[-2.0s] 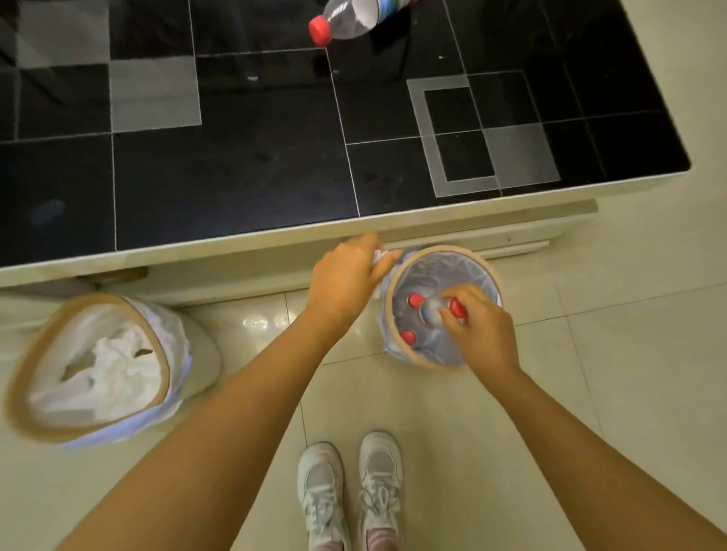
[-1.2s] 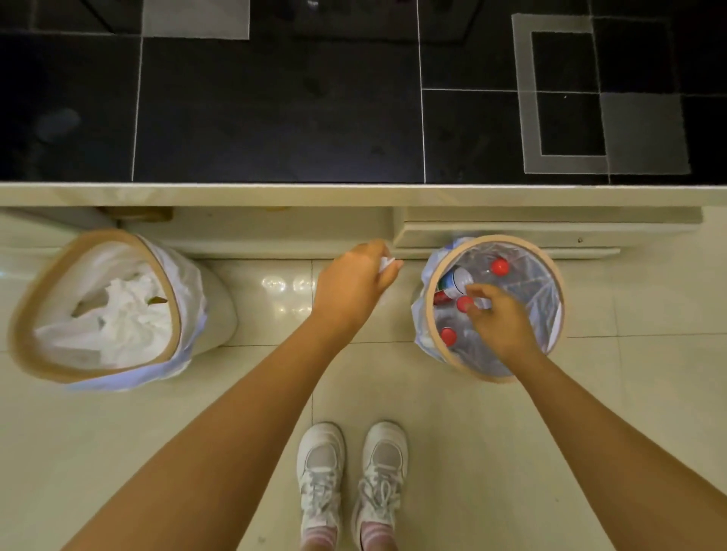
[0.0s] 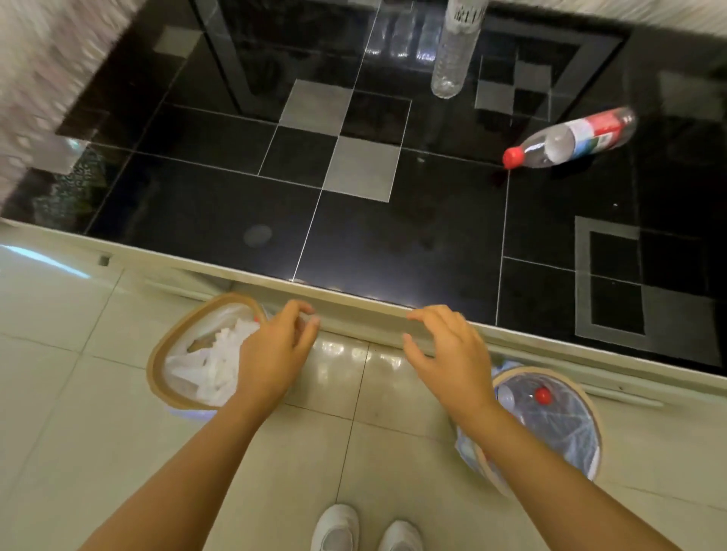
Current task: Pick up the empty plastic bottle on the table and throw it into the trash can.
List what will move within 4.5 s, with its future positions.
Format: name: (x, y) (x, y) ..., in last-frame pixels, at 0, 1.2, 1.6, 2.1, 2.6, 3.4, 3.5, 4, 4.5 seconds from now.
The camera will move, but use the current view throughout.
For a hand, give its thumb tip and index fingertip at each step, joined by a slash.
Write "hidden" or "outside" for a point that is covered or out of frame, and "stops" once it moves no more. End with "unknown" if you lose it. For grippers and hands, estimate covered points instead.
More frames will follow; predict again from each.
red-capped bottle with red label: (574, 139) (577, 144) (599, 175) (654, 374) (617, 459) (552, 439) (552, 437) (541, 453) (542, 457)
clear bottle with white cap: (458, 43) (463, 29) (511, 76) (622, 319) (564, 394) (527, 393) (526, 396) (539, 406) (569, 424)
left hand: (315, 319)/(313, 314) (478, 59)/(455, 23) (519, 110)/(502, 67) (642, 360)/(639, 290) (586, 431)/(559, 375) (539, 419)/(520, 381) (536, 422)/(522, 382) (549, 430)/(543, 385) (572, 413)/(569, 383)
right hand: (409, 337)/(408, 319) (546, 179)/(529, 135) (575, 193)/(571, 154) (661, 410)/(680, 344) (599, 470)/(641, 437) (557, 438)/(563, 433) (559, 438)/(565, 435) (558, 459)/(573, 436) (597, 457)/(608, 433)

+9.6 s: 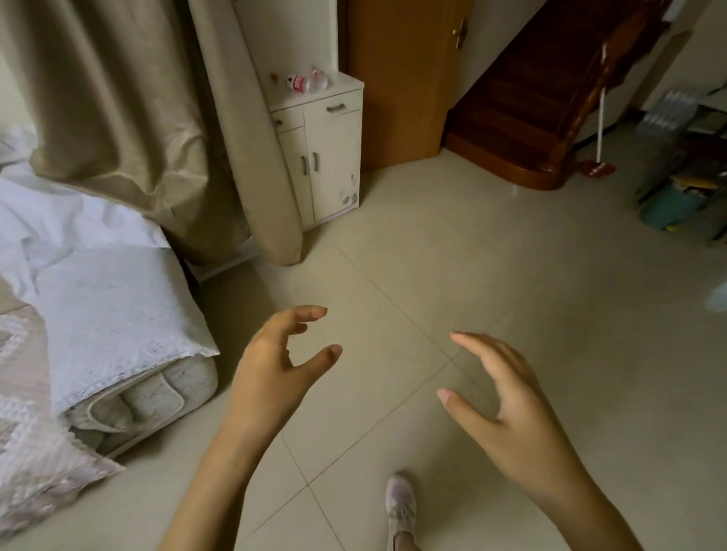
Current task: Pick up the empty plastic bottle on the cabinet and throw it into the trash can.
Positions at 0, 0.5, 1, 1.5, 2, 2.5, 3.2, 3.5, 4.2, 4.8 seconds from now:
red-capped bottle with red and white label: (295, 83) (295, 83) (295, 83) (295, 83) (295, 83) (295, 83) (297, 82) (306, 76) (324, 69) (400, 75)
red-capped bottle with red and white label: (318, 78) (318, 78) (318, 78) (318, 78) (318, 78) (318, 78) (320, 81) (316, 82) (322, 65) (369, 67)
left hand: (341, 347)/(328, 312) (354, 221)/(343, 203) (352, 126)/(345, 116) (355, 90)/(348, 85) (348, 74)/(343, 68) (329, 56)/(323, 53) (309, 82)/(285, 77) (316, 74)/(293, 75) (329, 61)/(314, 61) (397, 62)/(407, 61)
right hand: (442, 392)/(448, 336) (412, 199)/(407, 173) (391, 116)/(389, 95) (385, 75)/(384, 64) (378, 48)/(373, 47) (355, 38)/(351, 33) (319, 74)/(316, 69) (315, 78)/(311, 68) (327, 53)/(313, 55) (384, 50)/(355, 57)

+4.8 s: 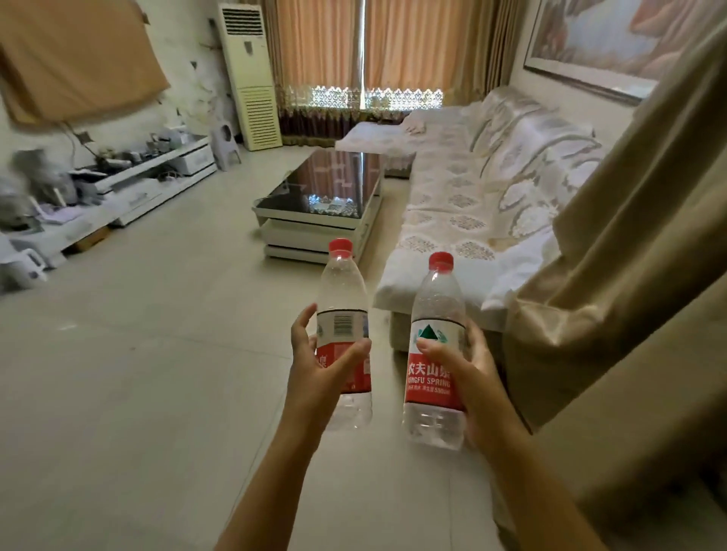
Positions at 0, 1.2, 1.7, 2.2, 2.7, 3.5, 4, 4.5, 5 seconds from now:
red-capped bottle with red and white label: (343, 337) (241, 205) (166, 168) (131, 149) (82, 136) (98, 115) (134, 110) (176, 106) (214, 100)
red-capped bottle with red and white label: (436, 352) (296, 202) (218, 166) (174, 149) (127, 137) (133, 123) (163, 117) (197, 115) (229, 111)
left hand: (364, 341)/(316, 299) (247, 196)/(220, 191) (171, 159)/(145, 156) (134, 140)/(113, 139) (84, 128)/(66, 126) (99, 108)/(88, 107) (135, 105)/(128, 104) (177, 104)/(175, 103) (215, 99)/(213, 97)
right hand: (419, 347)/(445, 312) (281, 198)/(290, 172) (200, 162)/(209, 138) (158, 143)/(165, 124) (109, 130)/(119, 114) (117, 115)/(127, 104) (148, 109)/(159, 100) (184, 105)/(197, 99) (218, 101)/(229, 96)

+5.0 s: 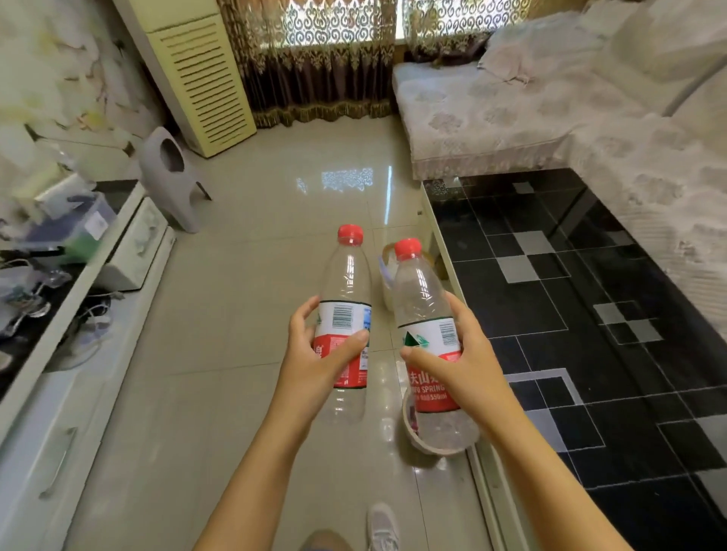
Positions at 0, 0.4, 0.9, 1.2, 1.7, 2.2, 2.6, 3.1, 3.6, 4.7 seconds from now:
red-capped bottle with red and white label: (345, 325) (421, 249) (459, 269) (446, 303) (440, 372) (424, 387) (423, 392) (423, 378) hidden hidden
red-capped bottle with red and white label: (431, 347) (471, 307) (490, 331) (467, 366) (452, 420) (437, 410) stops
round trash can with tan rim and bluish liner: (433, 427) (433, 427) (433, 427) (433, 427) (433, 427) (433, 427) (433, 427) (433, 427) (440, 420) (432, 351)
left hand: (365, 334)/(322, 293) (432, 259)/(418, 233) (451, 286)/(469, 265) (436, 315)/(458, 304) (438, 382)/(452, 369) (426, 388)/(435, 388) (427, 388)/(438, 389) (429, 353)/(432, 356) (418, 325)/(421, 329) (412, 301)/(421, 291)
right hand: (404, 353)/(436, 289) (448, 280)/(491, 255) (463, 299)/(505, 306) (447, 342)/(477, 348) (443, 399)/(466, 413) (433, 409)/(445, 412) (431, 410)/(442, 407) (434, 391)/(435, 383) (426, 361)/(435, 365) (410, 319)/(417, 319)

